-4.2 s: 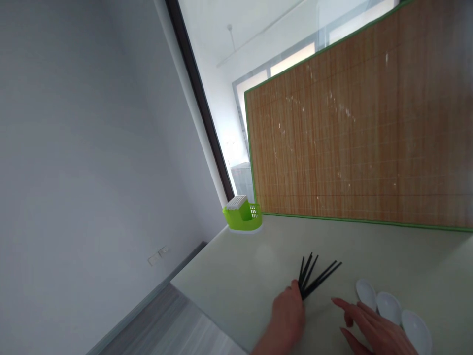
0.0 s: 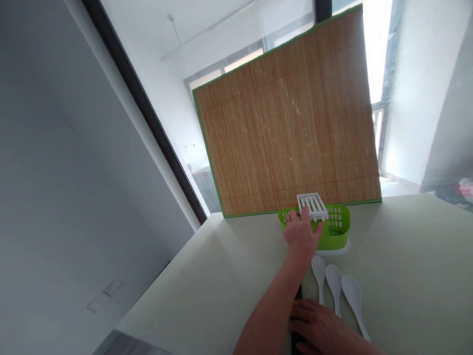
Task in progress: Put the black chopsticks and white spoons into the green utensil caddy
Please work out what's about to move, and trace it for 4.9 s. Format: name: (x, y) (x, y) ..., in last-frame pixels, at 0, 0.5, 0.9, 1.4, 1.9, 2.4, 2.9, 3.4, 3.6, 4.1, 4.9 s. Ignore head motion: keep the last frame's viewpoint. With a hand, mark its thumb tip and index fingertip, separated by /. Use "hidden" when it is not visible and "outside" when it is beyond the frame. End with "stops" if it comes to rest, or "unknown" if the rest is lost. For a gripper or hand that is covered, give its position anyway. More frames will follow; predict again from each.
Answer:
pair of black chopsticks: hidden hidden hidden hidden hidden (285, 293) (262, 252) (265, 269) (266, 273) (262, 265) (293, 209)
left hand: (321, 225)/(307, 209) (289, 230)/(292, 222) (279, 234)/(282, 225) (302, 303)/(295, 301) (296, 295)/(294, 297) (288, 281)/(287, 296) (267, 256)/(264, 266) (270, 279)/(272, 282) (270, 282)/(272, 280) (259, 262)/(261, 255) (294, 207)/(292, 204)

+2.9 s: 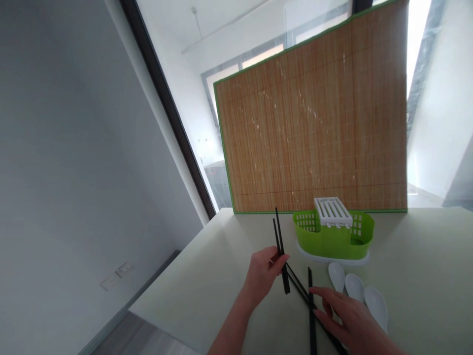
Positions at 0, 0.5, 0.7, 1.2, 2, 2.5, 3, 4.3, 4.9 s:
pair of black chopsticks: (282, 252) (281, 270) (282, 274) (280, 265) (311, 210) stops
pair of black chopsticks: (310, 303) (310, 303) (310, 303) (310, 303) (310, 303) (310, 303) (310, 303) (287, 257) (285, 265)
left hand: (286, 257)/(282, 267) (288, 281)/(289, 283) (287, 284)/(289, 282) (279, 262)/(281, 255) (311, 209)/(309, 206) (313, 214)/(311, 208) (280, 237)/(281, 232) (289, 247)/(291, 251) (288, 259)/(289, 256)
right hand: (320, 310)/(310, 293) (295, 302)/(288, 290) (289, 295)/(285, 297) (297, 301)/(292, 298) (325, 307)/(322, 312) (326, 310)/(319, 311) (325, 320)/(325, 317) (297, 274)/(297, 275) (290, 277)/(289, 282)

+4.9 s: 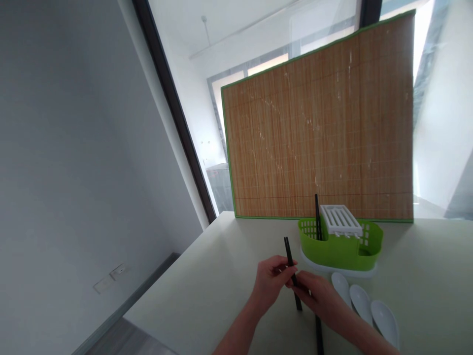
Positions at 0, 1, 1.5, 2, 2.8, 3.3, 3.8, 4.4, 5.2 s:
pair of black chopsticks: (293, 275) (310, 212) (313, 217) (317, 219) stops
pair of black chopsticks: (319, 329) (319, 329) (319, 329) (319, 329) (304, 318) (285, 304) (326, 284) (327, 294) (307, 212)
left hand: (296, 268)/(297, 265) (311, 203)/(307, 203) (315, 214)/(312, 214) (315, 213)/(310, 213) (304, 312)/(301, 309) (289, 291)/(289, 289) (328, 282)/(331, 278) (334, 294)/(336, 290) (308, 206)/(304, 204)
right hand: (296, 287)/(296, 292) (333, 304)/(324, 301) (332, 307)/(322, 307) (332, 310)/(321, 309) (334, 305)/(325, 301) (326, 317)/(317, 313) (323, 309)/(327, 320) (325, 320)/(321, 323) (327, 315)/(317, 315)

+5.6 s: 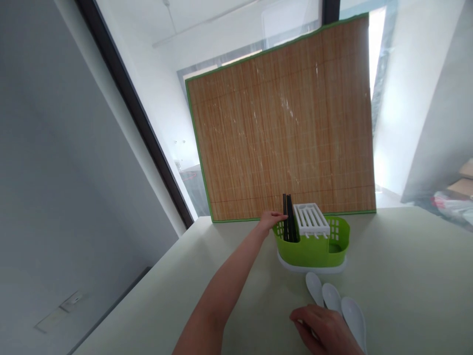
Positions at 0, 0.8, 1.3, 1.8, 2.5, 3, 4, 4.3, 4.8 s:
white spoon: (316, 291) (316, 291) (316, 291) (316, 291) (295, 313) (290, 283) (283, 226) stops
white spoon: (332, 299) (332, 299) (332, 299) (332, 299) (332, 299) (332, 299) (332, 299) (332, 299) (337, 322)
left hand: (288, 217)/(285, 217) (290, 211)/(290, 214) (270, 211)/(267, 206) (276, 266)/(275, 256) (289, 272)/(288, 263) (276, 239)/(275, 240) (278, 215)/(276, 214) (271, 221)/(268, 211) (297, 280)/(302, 269)
right hand: (300, 323)/(292, 325) (301, 322)/(292, 326) (317, 292)/(310, 290) (325, 278)/(328, 279) (299, 264)/(303, 271) (316, 276)/(314, 270) (342, 283)/(336, 280) (341, 285)/(337, 283) (333, 288)/(337, 295)

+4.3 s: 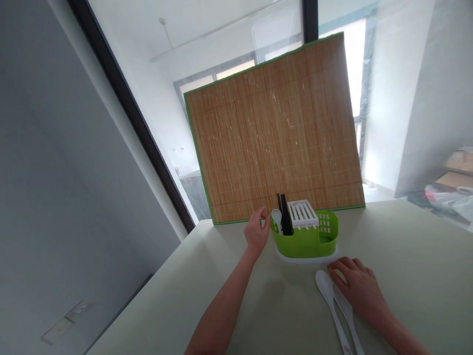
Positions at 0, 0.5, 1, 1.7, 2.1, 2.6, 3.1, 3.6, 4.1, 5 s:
white spoon: (330, 304) (326, 303) (311, 281) (316, 281) (281, 222) (278, 220) stops
white spoon: (347, 314) (347, 314) (347, 314) (347, 314) (347, 314) (347, 314) (347, 314) (342, 306) (313, 279) (272, 228)
left hand: (268, 218)/(265, 209) (294, 270)/(297, 260) (293, 269)/(298, 262) (312, 266)/(310, 261) (271, 213)/(269, 211) (274, 212)/(270, 215) (272, 221)/(270, 215) (298, 277)/(302, 271) (296, 277)/(298, 266) (259, 220)/(259, 218)
right hand: (332, 271)/(329, 271) (326, 275)/(330, 281) (317, 258)/(316, 258) (321, 263)/(320, 261) (340, 255)/(337, 250) (341, 255)/(339, 254) (343, 265)/(340, 269) (339, 286)/(347, 293) (324, 269)/(320, 264) (324, 275)/(316, 264)

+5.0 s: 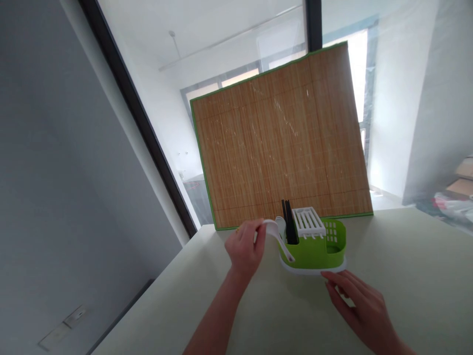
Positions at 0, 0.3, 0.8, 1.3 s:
white spoon: (279, 239) (278, 221) (281, 228) (279, 228)
left hand: (264, 229)/(264, 226) (269, 209)/(268, 210) (276, 221)/(274, 223) (282, 253)/(280, 262)
right hand: (333, 290)/(324, 277) (327, 292)/(320, 284) (322, 294)/(315, 289) (327, 281)/(325, 266)

